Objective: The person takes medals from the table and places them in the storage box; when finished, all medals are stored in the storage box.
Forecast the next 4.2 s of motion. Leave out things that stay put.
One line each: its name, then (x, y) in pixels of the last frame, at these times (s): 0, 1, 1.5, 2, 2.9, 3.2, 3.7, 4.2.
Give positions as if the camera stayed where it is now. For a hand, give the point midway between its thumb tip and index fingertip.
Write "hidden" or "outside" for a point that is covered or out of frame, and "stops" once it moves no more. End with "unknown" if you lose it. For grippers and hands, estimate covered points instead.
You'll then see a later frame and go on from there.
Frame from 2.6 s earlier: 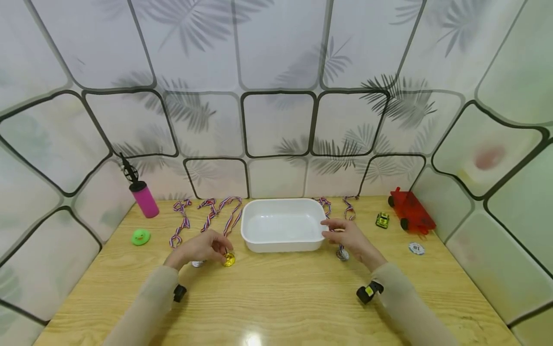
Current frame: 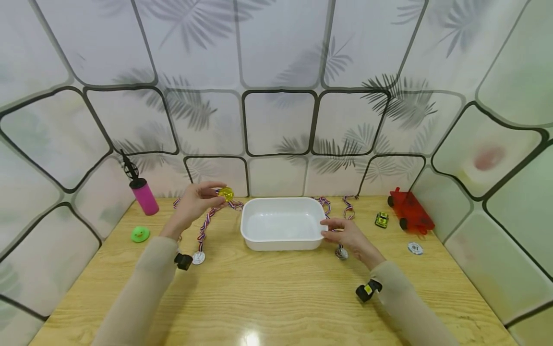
gold medal with striped ribbon: (226, 194) (214, 141) (230, 120) (247, 134) (265, 176) (274, 188) (290, 201) (298, 207)
left hand: (226, 193) (214, 139) (228, 119) (247, 133) (264, 175) (274, 186) (288, 198) (296, 205)

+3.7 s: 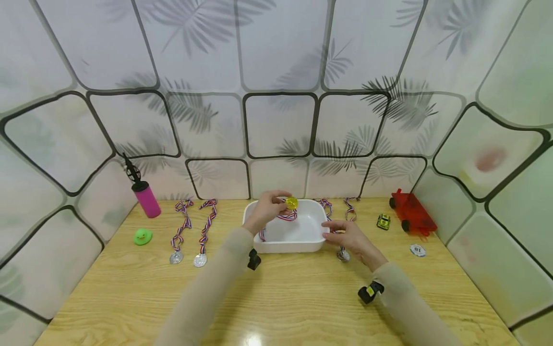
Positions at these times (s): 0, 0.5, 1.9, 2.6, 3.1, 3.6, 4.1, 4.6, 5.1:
gold medal with striped ribbon: (291, 203) (299, 209) (314, 229) stops
left hand: (289, 200) (297, 206) (310, 224) (302, 214) (284, 211) (256, 216) (223, 224) (204, 242) (204, 257)

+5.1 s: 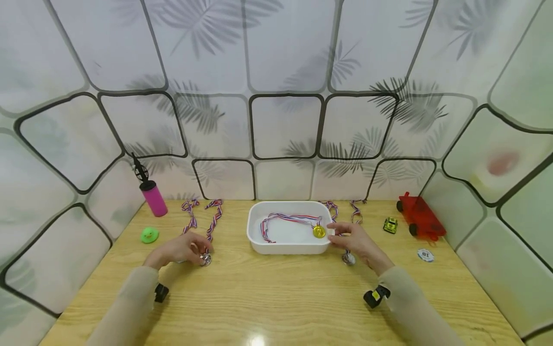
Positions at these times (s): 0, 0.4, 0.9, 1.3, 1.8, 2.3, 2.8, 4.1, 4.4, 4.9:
silver medal with striped ribbon: (206, 259) (206, 260) (207, 260) (211, 254) (220, 224) (226, 203) (226, 180) (263, 161) (263, 169) (268, 187)
left hand: (209, 256) (209, 261) (210, 261) (214, 254) (222, 222) (227, 201) (227, 177) (264, 158) (264, 165) (270, 185)

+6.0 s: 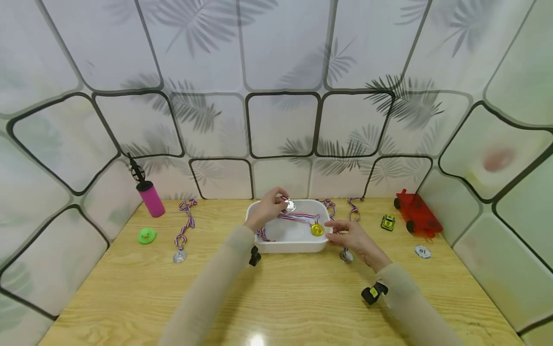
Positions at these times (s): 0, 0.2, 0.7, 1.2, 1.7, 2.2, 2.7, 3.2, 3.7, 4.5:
silver medal with striped ribbon: (289, 206) (291, 206) (298, 216) (304, 229) stops
left hand: (288, 200) (292, 202) (299, 212) (301, 226) (300, 228) (298, 223) (288, 217) (266, 210) (235, 217) (193, 225)

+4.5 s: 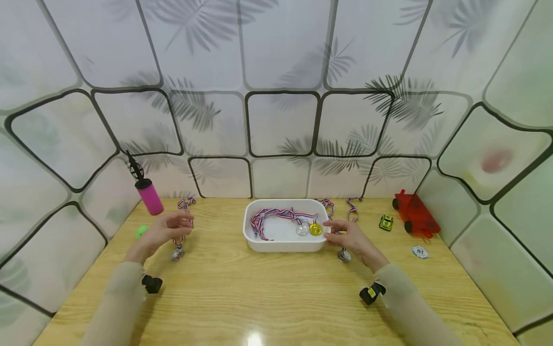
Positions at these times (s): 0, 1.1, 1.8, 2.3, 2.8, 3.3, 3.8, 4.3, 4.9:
silver medal with striped ribbon: (177, 254) (177, 254) (177, 255) (183, 251) (185, 238) (188, 221) (197, 207) (208, 189) (220, 169)
left hand: (192, 224) (181, 254) (181, 255) (186, 245) (188, 233) (189, 215) (201, 204) (210, 186) (222, 165)

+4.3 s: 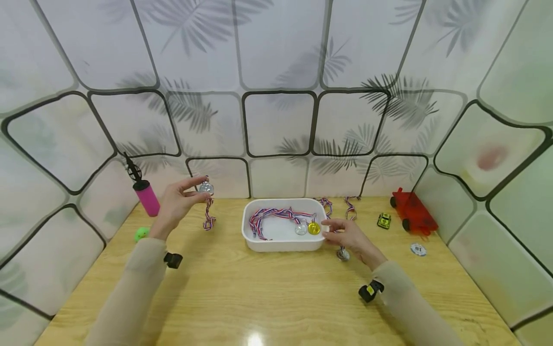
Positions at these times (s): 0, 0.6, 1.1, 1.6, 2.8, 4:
silver medal with striped ribbon: (206, 189) (218, 170) (240, 165) (252, 184) (267, 200) (284, 224)
left hand: (208, 186) (219, 166) (242, 161) (255, 181) (271, 199) (285, 218)

